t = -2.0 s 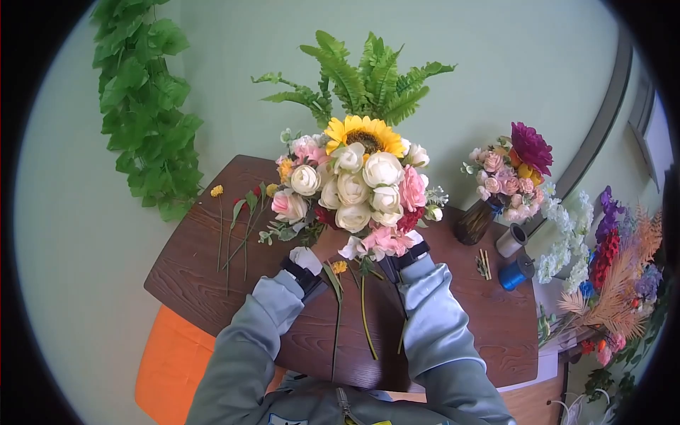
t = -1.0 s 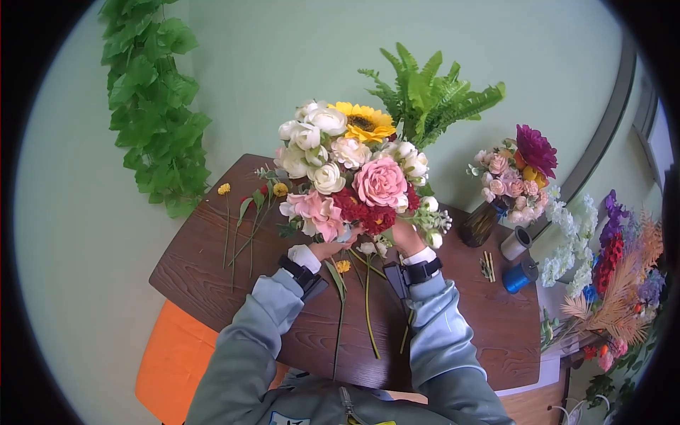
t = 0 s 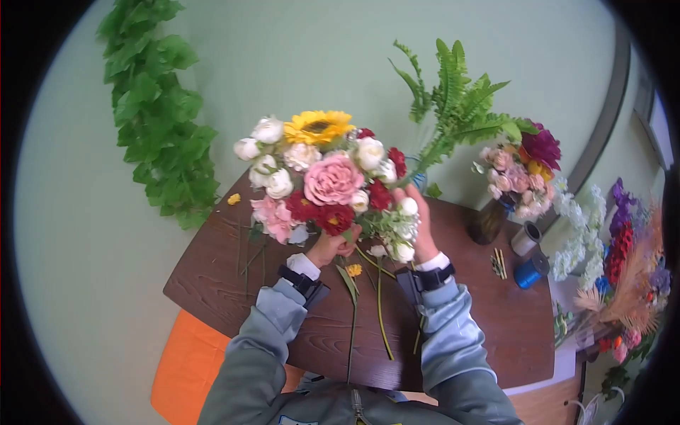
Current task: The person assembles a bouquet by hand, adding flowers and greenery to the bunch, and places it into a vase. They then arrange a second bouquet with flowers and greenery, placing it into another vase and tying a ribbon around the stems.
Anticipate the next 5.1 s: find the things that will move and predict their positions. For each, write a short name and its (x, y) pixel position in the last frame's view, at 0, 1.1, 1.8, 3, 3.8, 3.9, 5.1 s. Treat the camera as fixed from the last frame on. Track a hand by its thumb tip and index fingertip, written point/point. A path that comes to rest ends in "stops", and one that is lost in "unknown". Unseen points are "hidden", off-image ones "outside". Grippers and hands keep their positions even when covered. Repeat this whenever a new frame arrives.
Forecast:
mixed bouquet with sunflower: (324, 183) (304, 177) (367, 202) (328, 196) (332, 202) (331, 207) (336, 218)
green fern bunch: (455, 106) (371, 106) (280, 137) hidden (396, 98) hidden hidden
left hand: (356, 231)/(345, 242) (343, 242)/(352, 236) (368, 270)/(367, 263) (328, 256)/(327, 245) (324, 254)/(324, 243) (321, 257)/(322, 246) (287, 266)/(297, 257)
right hand: (398, 192)/(393, 196) (362, 232)/(355, 213) (368, 260)/(363, 234) (360, 251)/(352, 235) (389, 225)/(389, 210) unknown

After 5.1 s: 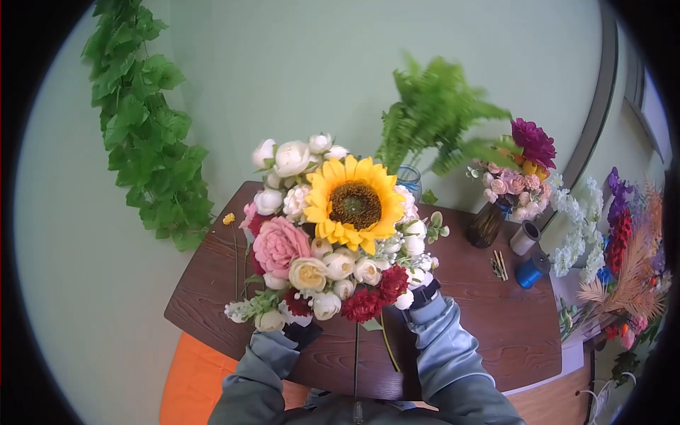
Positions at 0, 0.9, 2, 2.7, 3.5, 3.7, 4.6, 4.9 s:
mixed bouquet with sunflower: (331, 234) (307, 226) (342, 191) (337, 189) (297, 183) (297, 187) (242, 184) (216, 186)
green fern bunch: hidden (432, 128) (274, 242) (274, 242) (274, 242) (274, 242) (264, 245) (324, 210)
left hand: (286, 285)/(295, 275) (273, 269)/(290, 255) (349, 251)/(343, 262) (345, 246)/(346, 261) (312, 231)/(317, 244) (322, 235)/(322, 251) (274, 223)/(274, 245) (249, 222)/(250, 243)

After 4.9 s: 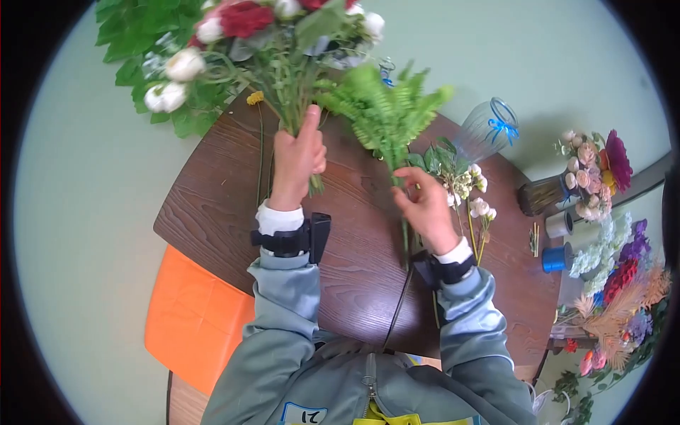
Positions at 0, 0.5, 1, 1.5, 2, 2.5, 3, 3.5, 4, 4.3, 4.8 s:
mixed bouquet with sunflower: (271, 42) (234, 56) (238, 50) (250, 55) (261, 58) (313, 68) (311, 63) (334, 72) (287, 75) (286, 69) (315, 72)
green fern bunch: (388, 112) (439, 138) stops
red flower stem with leaf: hidden (323, 99) (327, 97) (325, 105) (425, 38) (495, 81) (499, 98) (533, 107) (548, 137) (552, 177) (483, 57)
left hand: (314, 106)/(308, 139) (273, 111)/(280, 132) (273, 115)/(280, 136) (283, 128)/(289, 149) (289, 138)/(301, 163) (337, 189)/(341, 207) (351, 188)/(374, 205) (357, 201)/(395, 210) (340, 207)/(383, 210) (351, 175)/(369, 186) (378, 197)/(362, 195)
right hand: (397, 193)/(399, 176) (343, 164)/(341, 152) (307, 151)/(315, 151) (329, 157)/(335, 153) (385, 158)/(381, 157) (411, 184)/(409, 177) (432, 204)/(435, 198) (415, 199)/(414, 190) (411, 217)/(414, 208) (417, 225)/(424, 217) (392, 194)/(392, 185)

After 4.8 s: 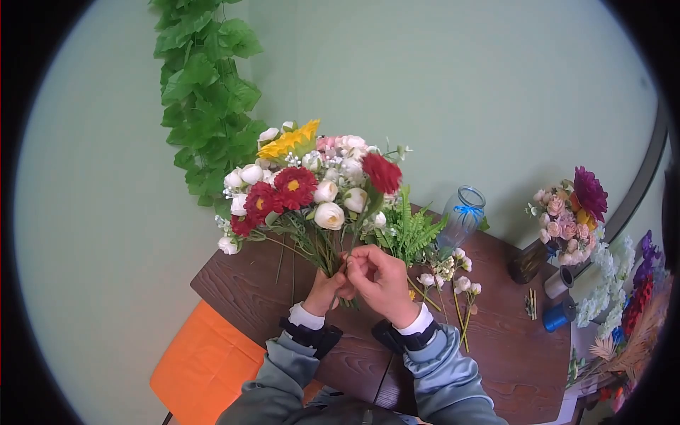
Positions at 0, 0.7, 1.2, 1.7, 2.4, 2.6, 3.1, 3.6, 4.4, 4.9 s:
mixed bouquet with sunflower: (308, 191) (312, 192) (317, 201) (301, 200) (220, 177) (228, 186) (254, 188) (265, 193) (279, 209) (299, 217)
red flower stem with leaf: (381, 172) (383, 193) (423, 221) (409, 201) (268, 137) (259, 155) (213, 177) (186, 205) (180, 250) (222, 263)
red flower stem with leaf: (308, 218) (308, 218) (308, 218) (308, 218) (308, 218) (307, 221) (341, 193) (390, 155) (353, 165) (389, 183)
left hand: (345, 267)/(341, 270) (363, 275)/(353, 271) (360, 265)/(362, 268) (349, 258)/(355, 260) (265, 230)/(260, 260) (267, 242)/(264, 271) (278, 252)/(276, 280) (288, 267)/(289, 291) (302, 292)/(318, 309) (322, 301)/(327, 324)
right hand: (351, 264)/(352, 259) (358, 266)/(363, 261) (355, 267)/(360, 262) (347, 262)/(349, 255) (322, 254)/(323, 253) (293, 260)/(303, 258) (325, 257)/(325, 260) (355, 255)/(353, 249) (338, 282)/(338, 281) (338, 284)/(343, 281)

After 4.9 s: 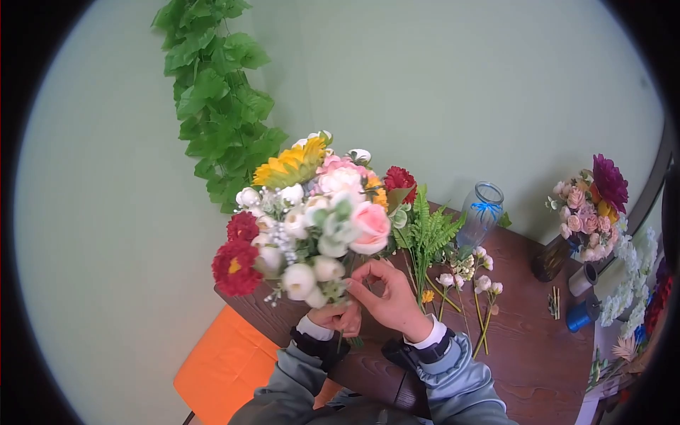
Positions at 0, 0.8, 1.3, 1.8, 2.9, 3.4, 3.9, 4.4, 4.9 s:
mixed bouquet with sunflower: (310, 221) (345, 213) (376, 247) (403, 228) (494, 157) (512, 119) (521, 87) (516, 91) (505, 127)
red flower stem with leaf: (237, 267) (432, 266) (477, 315) (500, 277) hidden (577, 139) (580, 107) (569, 102) (549, 140)
red flower stem with leaf: (399, 184) (413, 171) (420, 164) hidden hidden hidden hidden hidden hidden
left hand: (333, 303)/(339, 325) (367, 292)/(374, 294) (359, 314)/(358, 298) (400, 276)/(397, 262) (474, 257)/(473, 259) (494, 216)/(499, 217) (512, 175)/(512, 178) (511, 159)/(510, 168) (491, 195)/(482, 182)
right hand: (349, 285)/(354, 282) (361, 298)/(359, 271) (433, 292)/(409, 275) (406, 286)/(412, 269) (463, 235)/(461, 230) (490, 192)/(486, 178) (502, 153)/(501, 145) (500, 144)/(501, 142) (486, 176)/(487, 174)

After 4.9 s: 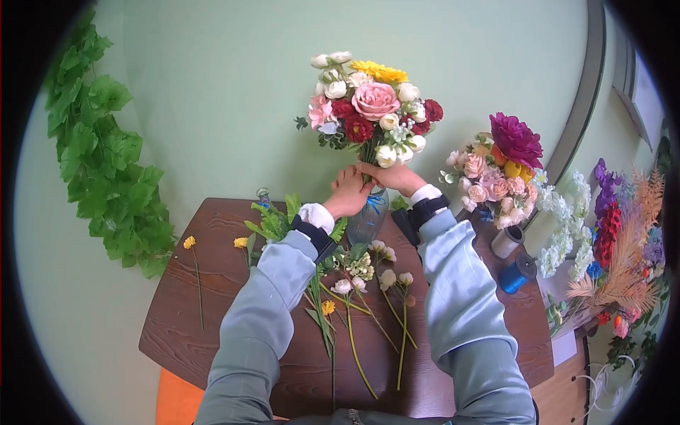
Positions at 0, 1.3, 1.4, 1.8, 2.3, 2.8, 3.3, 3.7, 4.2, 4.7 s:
mixed bouquet with sunflower: (372, 108) (379, 145) (365, 153) (366, 156) (366, 164) stops
red flower stem with leaf: (431, 110) (430, 144) (418, 140) (423, 156) (426, 162) stops
blue glass vase with ribbon: (365, 218) (365, 218) (365, 218) (365, 227) (366, 238) (365, 239) (364, 239) stops
left hand: (372, 185)/(361, 174) (369, 202)/(361, 183) (372, 213)/(372, 199) (373, 209)/(370, 192) (376, 223)/(374, 205) (349, 231)/(344, 204) (315, 152)/(303, 134) (309, 189)/(289, 173) (348, 247)/(344, 224) (358, 320)/(360, 305)
right hand: (358, 168)/(360, 165) (363, 184)/(365, 169) (363, 198)/(361, 178) (368, 203)/(371, 181) (368, 208)/(372, 190) (374, 214)/(379, 195) (427, 187)/(436, 173) (419, 206)/(429, 192) (369, 231)/(383, 203) (400, 295)/(404, 292)

